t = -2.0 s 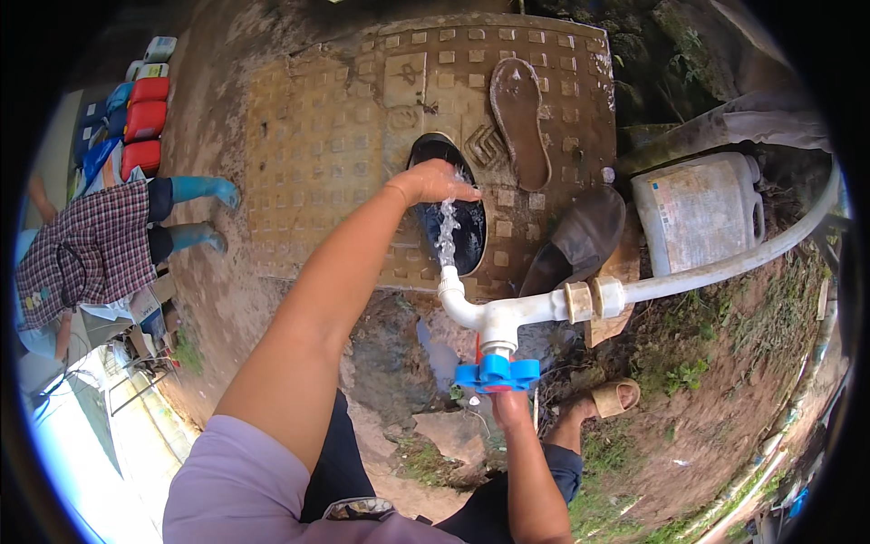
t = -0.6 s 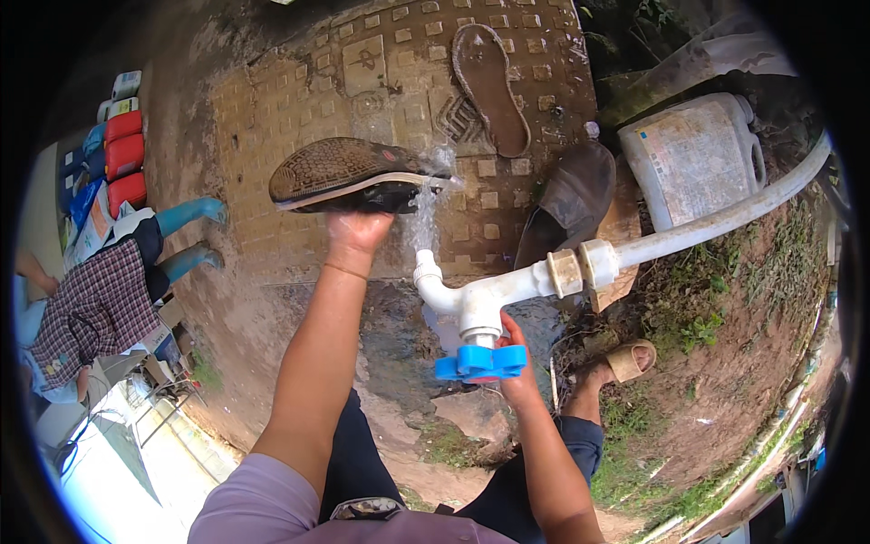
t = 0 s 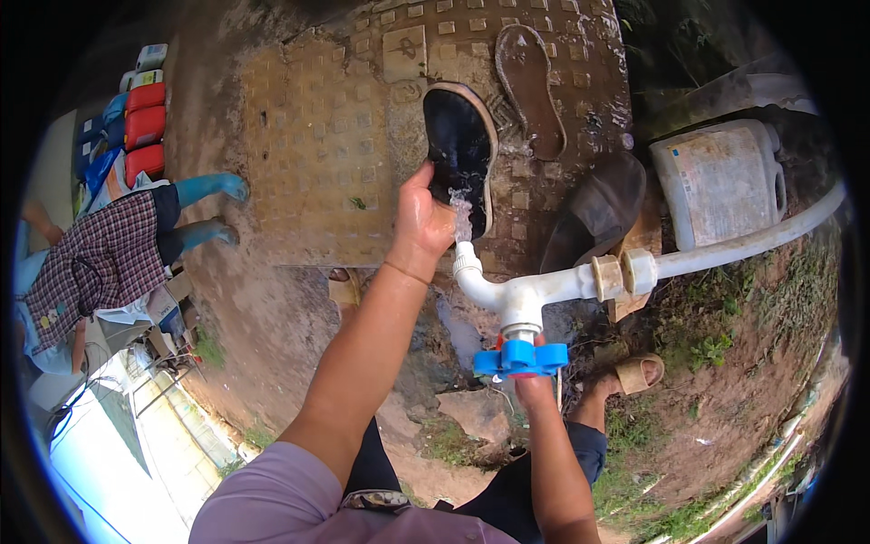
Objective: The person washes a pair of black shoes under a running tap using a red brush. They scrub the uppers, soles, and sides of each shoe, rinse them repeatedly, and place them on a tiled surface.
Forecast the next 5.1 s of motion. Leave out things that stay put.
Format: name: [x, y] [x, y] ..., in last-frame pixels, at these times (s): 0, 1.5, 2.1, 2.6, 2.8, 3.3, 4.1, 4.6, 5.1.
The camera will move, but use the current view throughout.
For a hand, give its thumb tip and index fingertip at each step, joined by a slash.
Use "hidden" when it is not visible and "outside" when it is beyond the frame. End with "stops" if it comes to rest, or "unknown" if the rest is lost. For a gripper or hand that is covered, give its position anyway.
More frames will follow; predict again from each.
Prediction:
black slip-on shoe: [459, 160] [361, 151] [287, 200] stops
muddy dark slip-on shoe: [593, 218] [593, 218] [593, 218] [593, 218] [593, 218] [431, 195] [484, 157] [475, 177] [493, 159]
red scrub brush: [506, 345] [513, 331] [493, 337] [505, 335] [509, 340] [516, 332] [513, 347] [502, 144] [533, 248]
left hand: [432, 161]/[455, 151] [341, 141]/[369, 117] [271, 178]/[279, 187] [506, 241]/[495, 218] [533, 246]/[524, 219] [408, 232]/[402, 215] [474, 150]/[480, 147] [453, 135]/[480, 142] [469, 150]/[487, 154]
right hand: [507, 338]/[520, 314] [512, 335]/[522, 315] [500, 331]/[501, 322] [504, 339]/[510, 323] [507, 340]/[515, 326] [510, 340]/[516, 324] [513, 346]/[521, 332] [485, 181]/[512, 142] [515, 262]/[543, 238]

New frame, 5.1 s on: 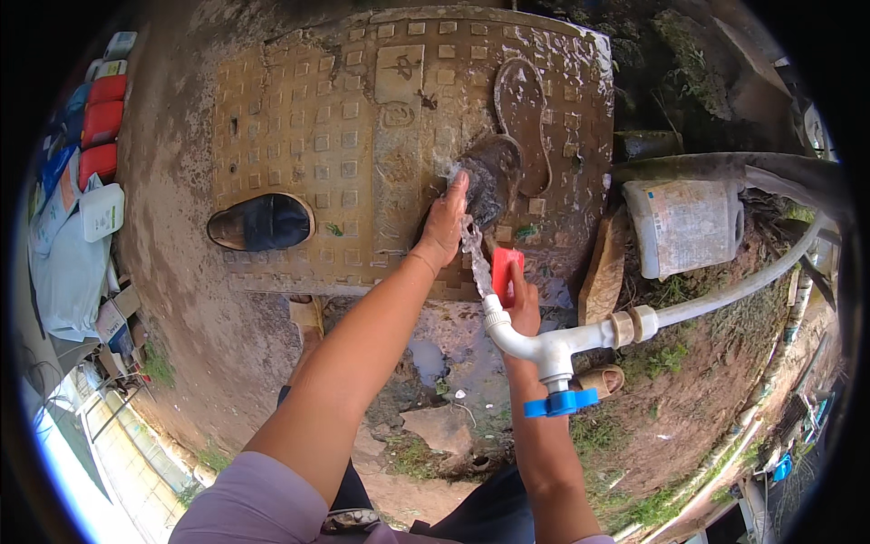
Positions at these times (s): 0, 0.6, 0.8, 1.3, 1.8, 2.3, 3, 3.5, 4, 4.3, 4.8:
black slip-on shoe: [261, 223] [261, 223] [261, 223] [261, 223] [261, 223] [261, 223] [261, 223] [364, 204] [397, 208] [396, 208] [401, 199]
muddy dark slip-on shoe: [481, 193] [469, 200] [480, 225] [482, 247] [476, 235] stops
red scrub brush: [507, 276] [505, 373] [500, 375] [503, 372] [501, 356] [481, 360] [478, 224] [444, 245] [463, 256] [455, 264] [469, 245]
brown insole: hidden hidden hidden hidden [501, 135] [495, 109] stops
left hand: [456, 182]/[468, 184] [450, 229]/[432, 214] [462, 249]/[449, 240] [449, 267]/[445, 270] [496, 108]/[480, 109] [268, 219]/[244, 216] [347, 204]/[322, 185] [357, 178]/[351, 183] [392, 180]/[395, 180] [392, 182]/[396, 181] [392, 174]/[394, 176]
right hand: [491, 290]/[517, 266] [498, 363]/[510, 343] [503, 360]/[512, 340] [507, 357]/[513, 338] [498, 359]/[506, 339] [474, 370]/[490, 345] [480, 224]/[493, 200] [438, 261]/[458, 225] [443, 252]/[460, 216] [437, 258]/[447, 219] [447, 265]/[464, 230]

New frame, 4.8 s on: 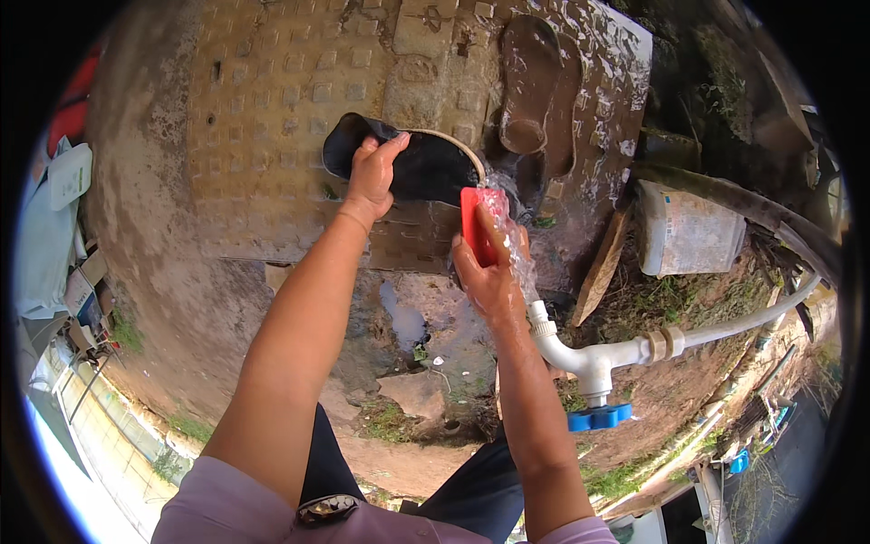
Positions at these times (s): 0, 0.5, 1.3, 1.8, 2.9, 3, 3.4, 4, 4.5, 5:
black slip-on shoe: [408, 163] [405, 156] [406, 163] [403, 165] [405, 171] [390, 167] [407, 168] [412, 176] [463, 153] [459, 145]
red scrub brush: [484, 224] [501, 121] [487, 178] [445, 120] [442, 176] [414, 132] [448, 169] [510, 218] [543, 161] [520, 159]
left hand: [401, 134]/[401, 137] [400, 126]/[397, 133] [411, 132]/[412, 139] [400, 127]/[405, 148] [400, 118]/[410, 123] [385, 112]/[411, 125] [403, 123]/[410, 115] [428, 135]/[429, 157] [496, 120]/[501, 133] [492, 108]/[490, 131]
right hand: [459, 243]/[481, 207] [475, 156]/[505, 131] [459, 187]/[477, 148] [439, 162]/[446, 129] [434, 197]/[436, 156] [414, 177]/[419, 138] [455, 216]/[453, 175] [486, 217]/[494, 186] [516, 179]/[538, 147] [501, 196]/[515, 157]

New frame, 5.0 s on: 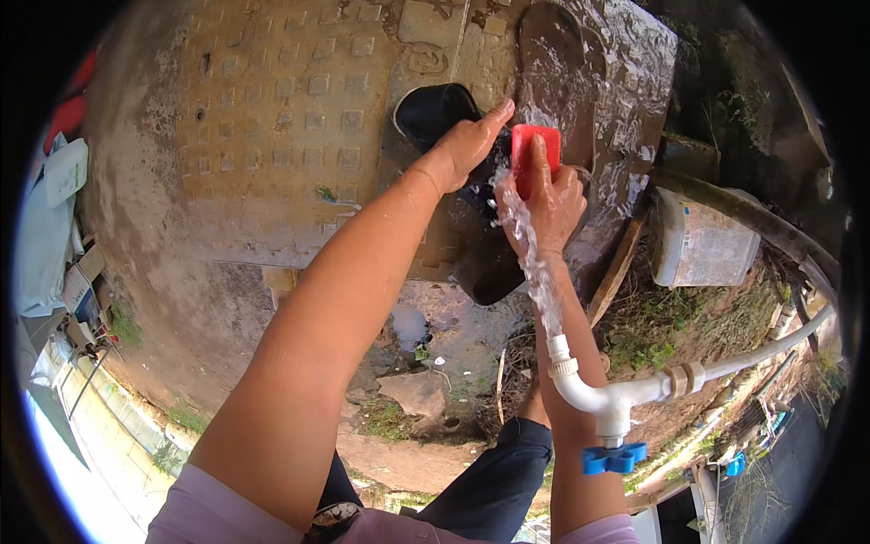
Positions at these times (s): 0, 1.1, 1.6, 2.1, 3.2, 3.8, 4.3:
black slip-on shoe: [469, 143] [461, 180] [453, 175] [454, 178] [455, 165] [422, 164] [421, 170]
red scrub brush: [536, 160] [571, 151] [545, 183] [538, 221] [515, 187] [515, 125] [461, 222]
left hand: [507, 104]/[502, 128] [449, 143]/[476, 147] [444, 134]/[461, 146] [448, 131]/[462, 151] [443, 123]/[477, 134] [410, 134]/[450, 138] [402, 130]/[438, 132]
right hand: [513, 200]/[530, 159] [531, 177]/[568, 159] [512, 203]/[551, 169] [503, 216]/[538, 177] [478, 178]/[527, 139] [468, 180]/[517, 145] [440, 208]/[484, 181]

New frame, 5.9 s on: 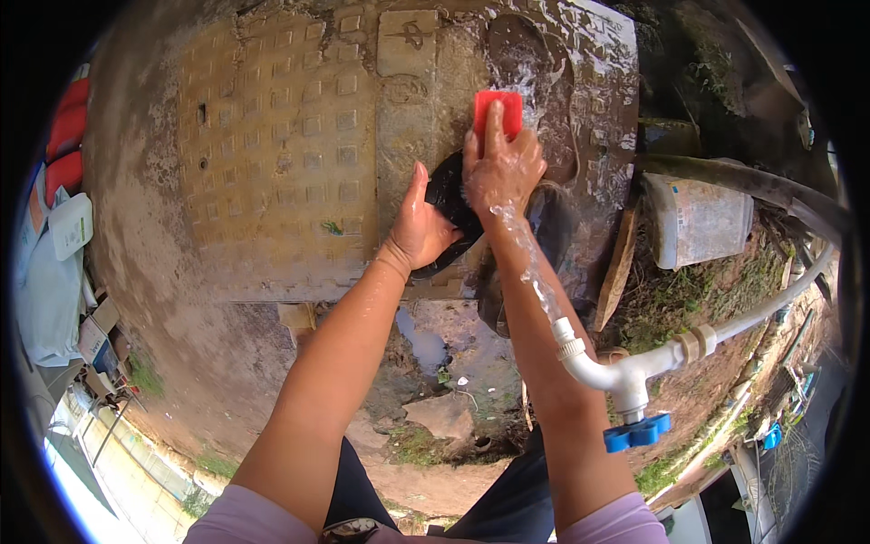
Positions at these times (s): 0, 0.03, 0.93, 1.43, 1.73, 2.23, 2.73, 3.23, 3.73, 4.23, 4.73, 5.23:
black slip-on shoe: [451, 207] [441, 201] [454, 196] [399, 164] [391, 162] [442, 194] [468, 224] [466, 220] [465, 235] [457, 237] [453, 236] [423, 169]
red scrub brush: [498, 125] [477, 157] [498, 158] [445, 235] [455, 126] [514, 319] [497, 209] [499, 206] [508, 240] [460, 130] [492, 176] [541, 246]
left hand: [416, 162]/[475, 176] [415, 162]/[475, 176] [439, 179]/[471, 187] [360, 163]/[393, 149] [345, 157]/[385, 144] [449, 212]/[433, 226] [475, 206]/[486, 186] [475, 178]/[482, 192] [464, 161]/[464, 181] [446, 161]/[459, 178] [455, 165]/[467, 181] [504, 205]/[475, 206]
right hand: [455, 192]/[475, 153] [452, 197]/[470, 158] [464, 187]/[495, 155] [423, 233]/[449, 191] [418, 177]/[449, 142] [509, 325]/[529, 293] [485, 237]/[499, 214] [489, 234]/[506, 199] [488, 254]/[506, 225] [460, 174]/[476, 139] [472, 200]/[487, 172] [528, 260]/[548, 231]

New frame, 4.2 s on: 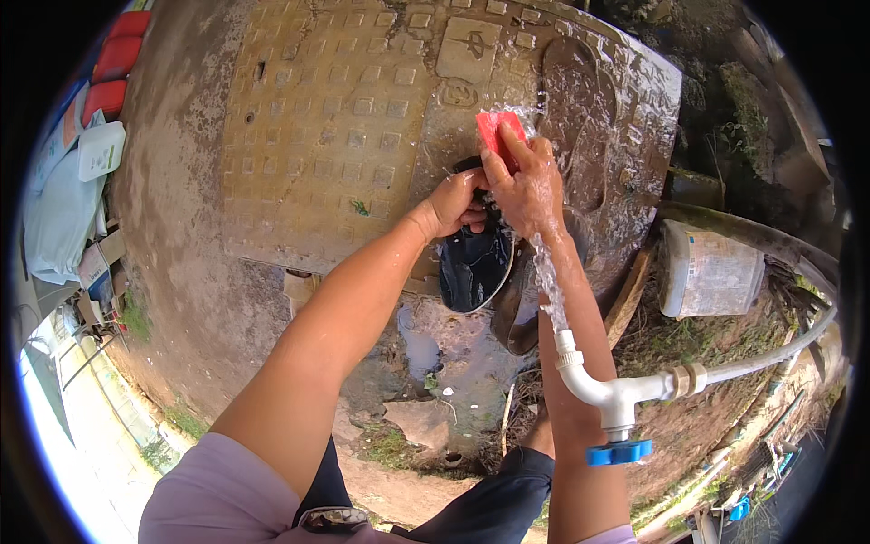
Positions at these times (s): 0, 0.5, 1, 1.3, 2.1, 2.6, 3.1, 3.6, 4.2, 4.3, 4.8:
black slip-on shoe: [477, 242] [473, 241] [460, 170] [454, 188] [450, 190] [548, 167] [543, 195] [532, 195] [537, 191] stops
red scrub brush: [502, 141] [522, 191] [554, 268] [537, 198] [504, 372] [522, 364] [519, 379] [531, 373] [534, 383] hidden hidden
left hand: [482, 169]/[490, 187] [489, 175]/[497, 192] [528, 221]/[500, 218] [494, 235]/[498, 236] [458, 218]/[463, 220] [523, 155]/[532, 158] [518, 154]/[549, 158] [534, 268]/[533, 233] [478, 212]/[467, 202] [478, 219]/[468, 214] [515, 156]/[532, 169]
right hand: [493, 182]/[514, 154] [498, 210]/[518, 187] [540, 279]/[564, 255] [512, 229]/[538, 204] [500, 380]/[509, 354] [517, 376]/[532, 349] [527, 372]/[540, 345] [536, 365]/[546, 339] [543, 364]/[551, 342] stops

